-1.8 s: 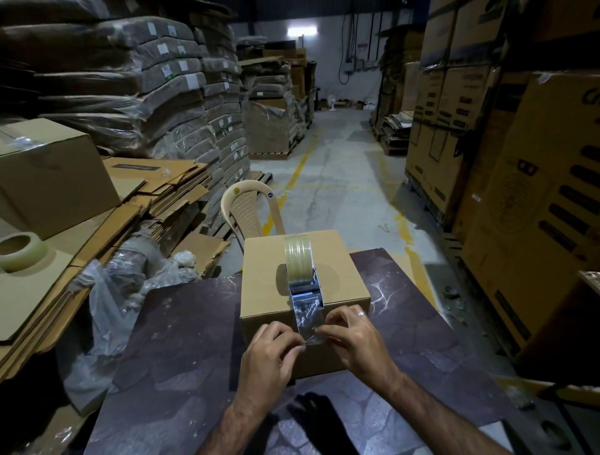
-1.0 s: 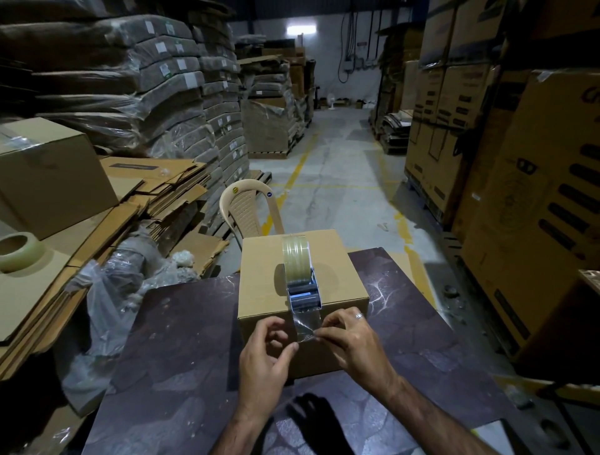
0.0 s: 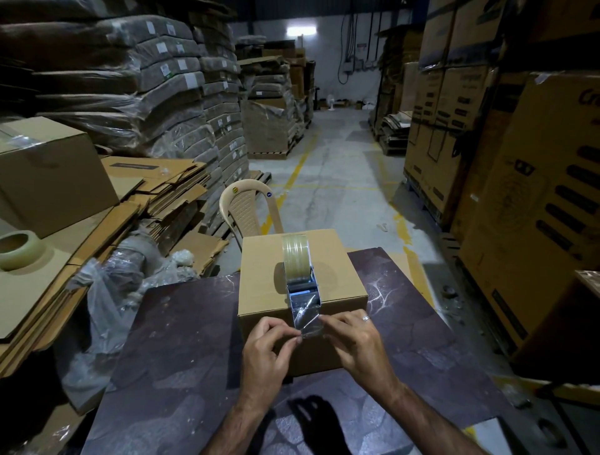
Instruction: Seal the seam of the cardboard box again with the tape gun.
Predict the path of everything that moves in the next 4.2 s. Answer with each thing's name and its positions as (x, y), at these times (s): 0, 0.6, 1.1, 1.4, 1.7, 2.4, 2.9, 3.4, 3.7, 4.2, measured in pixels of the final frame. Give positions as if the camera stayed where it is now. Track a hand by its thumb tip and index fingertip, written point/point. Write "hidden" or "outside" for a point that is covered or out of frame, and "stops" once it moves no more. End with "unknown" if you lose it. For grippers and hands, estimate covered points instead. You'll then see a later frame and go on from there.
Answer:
left hand: (298, 338)/(298, 336) (300, 337)/(301, 334) (300, 338)/(300, 335) (300, 336)/(300, 334) (298, 330)/(299, 330) (300, 323)/(300, 331) (303, 322)/(301, 333) stops
right hand: (328, 335)/(319, 315) (323, 331)/(321, 312) (321, 329)/(320, 317) (320, 329)/(319, 327) (318, 327)/(319, 328) (311, 322)/(318, 330) stops

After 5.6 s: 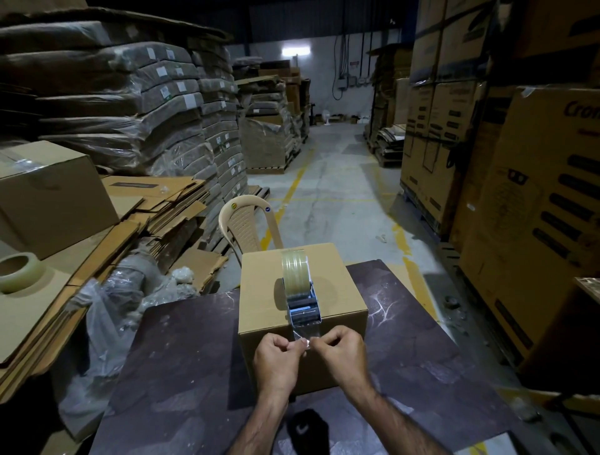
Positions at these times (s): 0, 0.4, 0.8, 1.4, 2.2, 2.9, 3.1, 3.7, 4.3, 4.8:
left hand: (304, 339)/(291, 348) (305, 339)/(290, 349) (305, 340)/(289, 349) (303, 341)/(290, 348) (300, 335)/(289, 347) (302, 334)/(289, 342) (298, 334)/(288, 338) (300, 336)/(303, 339) (300, 336)/(305, 345) (289, 339)/(298, 345)
right hand: (309, 340)/(322, 349) (311, 346)/(333, 339) (313, 342)/(334, 333) (314, 338)/(331, 329) (308, 337)/(326, 327) (311, 338)/(328, 329) (318, 336)/(331, 331) (317, 338)/(314, 347) (314, 331)/(314, 348) (318, 333)/(317, 352)

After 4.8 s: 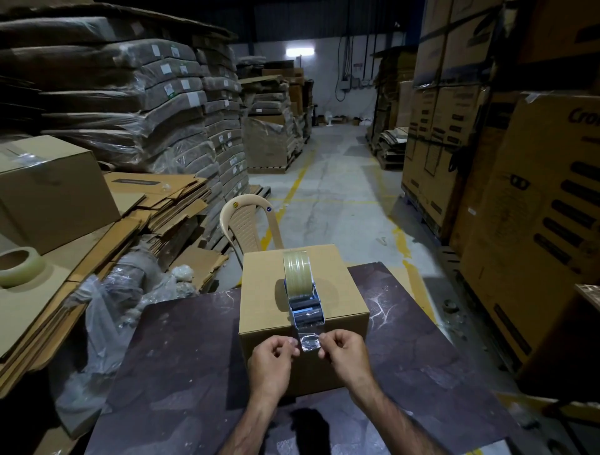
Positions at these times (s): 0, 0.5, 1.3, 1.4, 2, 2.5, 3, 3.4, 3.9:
left hand: (290, 340)/(299, 346) (301, 339)/(306, 353) (283, 311)/(287, 329) (292, 328)/(295, 348) (287, 314)/(288, 310) (288, 320)/(282, 308) (275, 316)/(276, 314) (287, 284)/(290, 274) (298, 287)/(298, 279)
right hand: (319, 335)/(318, 353) (324, 333)/(321, 354) (335, 295)/(331, 297) (334, 290)/(330, 291) (332, 300)/(324, 295) (336, 316)/(328, 310) (337, 305)/(327, 303) (316, 285)/(309, 282) (314, 293)/(309, 287)

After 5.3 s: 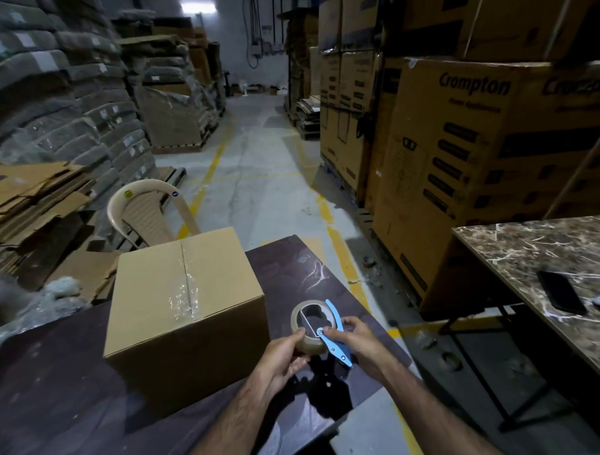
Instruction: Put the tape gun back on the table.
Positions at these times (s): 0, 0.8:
blue tape gun with clear tape roll: (320, 331) (321, 344)
left hand: (307, 330)/(311, 336) (311, 352)/(310, 353)
right hand: (320, 333)/(332, 329) (342, 339)/(334, 345)

